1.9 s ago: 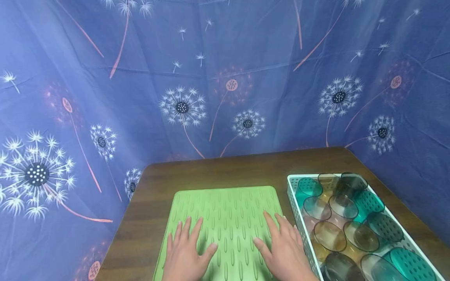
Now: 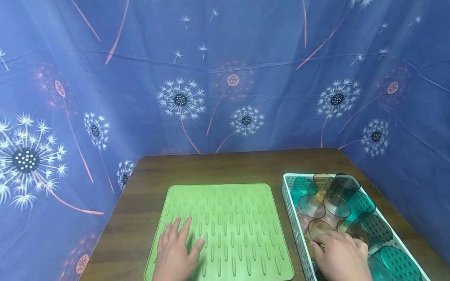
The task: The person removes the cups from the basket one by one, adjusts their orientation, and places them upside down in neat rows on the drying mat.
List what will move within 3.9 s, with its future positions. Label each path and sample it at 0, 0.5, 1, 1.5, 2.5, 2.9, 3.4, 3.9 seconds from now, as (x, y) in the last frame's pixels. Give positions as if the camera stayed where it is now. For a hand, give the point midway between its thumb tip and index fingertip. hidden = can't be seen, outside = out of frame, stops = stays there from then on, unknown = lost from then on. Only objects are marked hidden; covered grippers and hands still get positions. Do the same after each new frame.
amber plastic cup: (318, 233) (320, 230) (309, 219) (254, 240) (233, 246) (197, 212) (183, 193) (183, 189)
left hand: (196, 231) (198, 230) (199, 232) (214, 241) (233, 251) (195, 213) (182, 186) (183, 181)
right hand: (317, 247) (330, 233) (324, 222) (275, 237) (252, 245) (265, 243) (306, 247) (322, 267)

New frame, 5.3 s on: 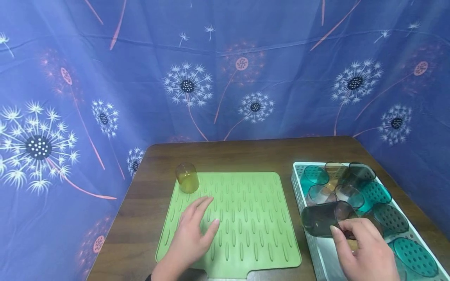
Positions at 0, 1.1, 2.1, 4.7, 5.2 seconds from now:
dark gray plastic cup: (327, 219) (243, 240) (217, 174) stops
clear pink plastic cup: (382, 264) (382, 264) (382, 264) (365, 219) (281, 211)
left hand: (216, 211) (246, 242) (220, 170) (228, 197) (246, 217)
right hand: (336, 233) (261, 236) (277, 242) (393, 225) (307, 215)

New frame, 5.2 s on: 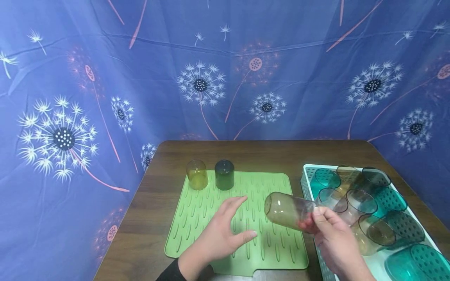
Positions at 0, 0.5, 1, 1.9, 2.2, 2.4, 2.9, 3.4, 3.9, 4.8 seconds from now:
clear pink plastic cup: (290, 212) (261, 230) (254, 217) (253, 172) (253, 171) (253, 171) (249, 172) stops
amber plastic cup: (373, 234) (373, 234) (373, 234) (373, 234) (373, 234) (373, 234) (366, 231) (363, 230) (356, 227) (282, 223)
left hand: (254, 216) (265, 230) (259, 215) (259, 170) stops
right hand: (317, 218) (281, 226) (279, 226) (320, 236) (348, 230) (370, 232) (361, 242) (364, 242) (377, 236) (306, 230)

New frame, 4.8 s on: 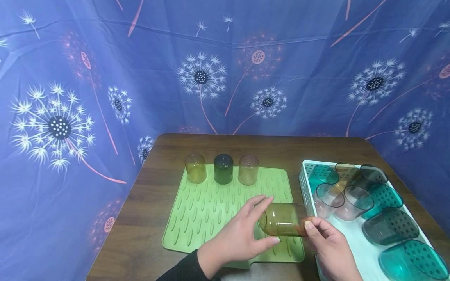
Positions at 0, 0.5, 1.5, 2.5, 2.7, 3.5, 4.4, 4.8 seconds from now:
amber plastic cup: (284, 219) (277, 222) (282, 171) (278, 170) (274, 171) stops
teal plastic cup: (413, 261) (413, 261) (413, 261) (406, 257) (404, 255) (382, 220) (265, 231) (258, 227)
left hand: (278, 220) (281, 220) (290, 173) (285, 174) (281, 176) (254, 199) (266, 235) (259, 233)
right hand: (305, 226) (297, 227) (376, 232) (416, 262) (415, 261) (414, 233) (280, 231) (276, 233)

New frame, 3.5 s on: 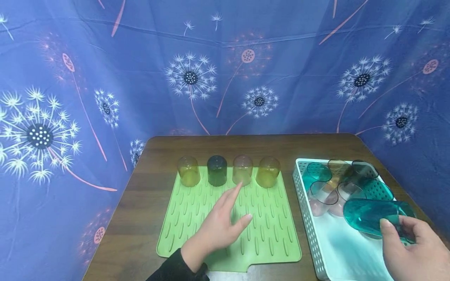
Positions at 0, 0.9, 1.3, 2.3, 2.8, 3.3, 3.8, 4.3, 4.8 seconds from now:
teal plastic cup: (376, 217) (260, 234) (253, 231) (192, 187) (190, 187) (190, 188) (190, 192) (185, 190) (185, 190)
clear pink plastic cup: (322, 198) (322, 198) (322, 198) (322, 198) (322, 198) (322, 198) (326, 205) (292, 202) (253, 226)
left hand: (248, 201) (262, 237) (255, 235) (194, 182) (193, 182) (193, 182) (198, 186) (226, 202) (255, 229)
right hand: (405, 226) (276, 231) (272, 234) (284, 236) (331, 207) (330, 212) (340, 207) (318, 206) (273, 226)

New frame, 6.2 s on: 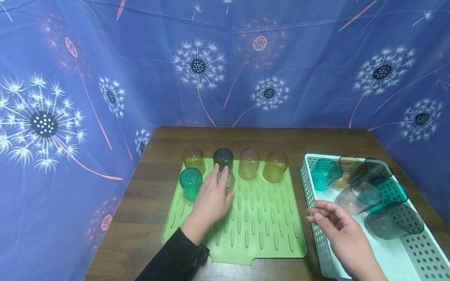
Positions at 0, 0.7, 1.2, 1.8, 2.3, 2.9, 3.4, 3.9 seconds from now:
clear pink plastic cup: (358, 197) (353, 197) (353, 194) (354, 189) (283, 211) (265, 215) (252, 189) (251, 183)
left hand: (231, 182) (232, 187) (228, 188) (227, 187) (264, 222) (262, 216) (261, 191) (262, 182)
right hand: (317, 211) (352, 203) unknown

